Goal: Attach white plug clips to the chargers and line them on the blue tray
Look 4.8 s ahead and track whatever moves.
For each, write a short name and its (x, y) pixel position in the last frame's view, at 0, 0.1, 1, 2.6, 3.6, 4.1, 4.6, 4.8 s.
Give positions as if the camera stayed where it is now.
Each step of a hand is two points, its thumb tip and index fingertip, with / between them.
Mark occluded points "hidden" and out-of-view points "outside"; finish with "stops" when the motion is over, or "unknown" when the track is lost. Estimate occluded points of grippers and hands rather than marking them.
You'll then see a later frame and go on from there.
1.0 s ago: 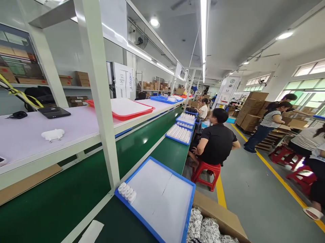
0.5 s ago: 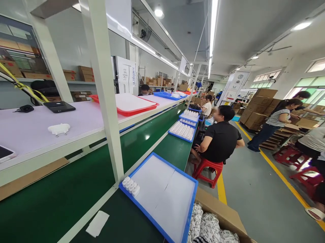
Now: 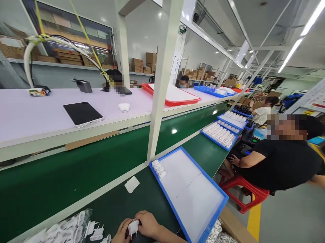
white charger body: (133, 227) (133, 225) (130, 223) (133, 228) (135, 231) stops
left hand: (123, 235)/(133, 220) (124, 235)/(133, 220) (124, 226)/(129, 226) (128, 231)/(130, 225) (129, 226)/(133, 230) (129, 238)/(133, 229) (130, 232)/(134, 232) (132, 239)/(133, 233)

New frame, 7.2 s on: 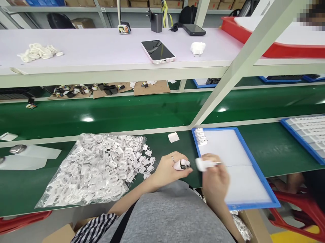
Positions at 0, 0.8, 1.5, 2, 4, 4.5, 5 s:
white charger body: (182, 165) (172, 158) (170, 166) (172, 167) (173, 169) stops
white two-pin plug clip: (204, 164) (182, 155) (173, 160) (172, 165) (174, 167) stops
left hand: (188, 168)/(186, 162) (173, 157)/(175, 155) (165, 158)/(167, 161) (169, 171)/(170, 165) (169, 168)/(170, 167) (171, 168)/(173, 169) (169, 171)/(170, 170)
right hand: (217, 161)/(210, 161) (183, 155)/(183, 153) (174, 160)/(173, 158) (175, 166)/(172, 164) (176, 168)/(173, 165) (176, 167)/(173, 168) (172, 170)/(171, 168)

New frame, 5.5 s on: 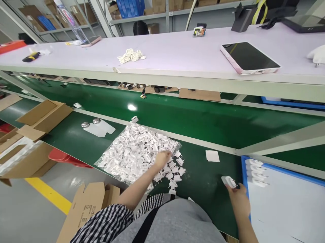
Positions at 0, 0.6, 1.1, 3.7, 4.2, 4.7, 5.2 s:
white charger body: (135, 119) (139, 114) (178, 142) (206, 186) (208, 190) (210, 193) (212, 197)
white two-pin plug clip: hidden (176, 152) (200, 163) (201, 188) (202, 190) (203, 193) (205, 195)
left hand: (168, 153)/(170, 154) (140, 118)/(136, 113) (178, 149)/(180, 142) (196, 186)/(197, 187) (205, 184)/(205, 187) (205, 184)/(205, 185) (200, 196)/(201, 192)
right hand: (227, 183)/(237, 184) (176, 153)/(177, 150) (199, 163)/(201, 165) (205, 191)/(201, 190) (211, 189)/(209, 188) (212, 189)/(209, 187) (213, 196)/(218, 190)

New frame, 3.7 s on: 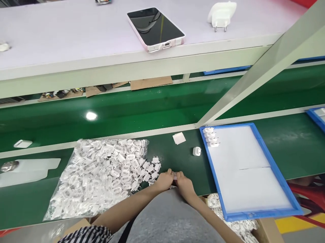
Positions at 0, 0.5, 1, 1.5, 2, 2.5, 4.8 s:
white charger body: (197, 151) (197, 151) (197, 151) (197, 151) (190, 159) (193, 162) hidden
white two-pin plug clip: (198, 151) (198, 151) (198, 151) (198, 151) (191, 158) (195, 161) hidden
white charger body: (174, 177) (176, 179) (178, 181) (179, 183) (188, 170) (197, 170) hidden
white two-pin plug clip: (175, 175) (176, 177) (178, 178) (180, 180) (187, 167) (195, 167) hidden
left hand: (171, 177)/(172, 176) (177, 171)/(178, 172) (177, 171)/(178, 171) (176, 184)/(176, 178) (186, 172)/(184, 155) (195, 173)/(195, 160) unknown
right hand: (178, 177)/(176, 177) (183, 172)/(181, 172) (184, 171)/(181, 171) (185, 177)/(188, 170) (192, 162)/(189, 156) (195, 176)/(196, 157) unknown

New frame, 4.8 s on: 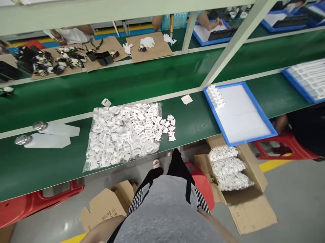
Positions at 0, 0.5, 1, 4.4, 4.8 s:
white charger body: (106, 103) (106, 103) (106, 103) (182, 129) (185, 129)
white two-pin plug clip: hidden hidden hidden (179, 122) (192, 122)

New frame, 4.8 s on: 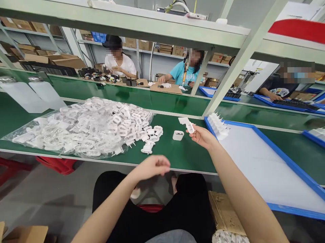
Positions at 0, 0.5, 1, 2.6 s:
white charger body: (178, 135) (179, 148) (176, 149) hidden
white two-pin plug clip: (190, 127) (183, 142) (178, 150) hidden
left hand: (169, 169)/(169, 167) (180, 154)/(180, 148) (178, 155)/(177, 148) (183, 161)/(183, 161)
right hand: (191, 124)/(188, 126) (185, 143)/(184, 141) (181, 149)/(177, 148) (185, 160)/(180, 161)

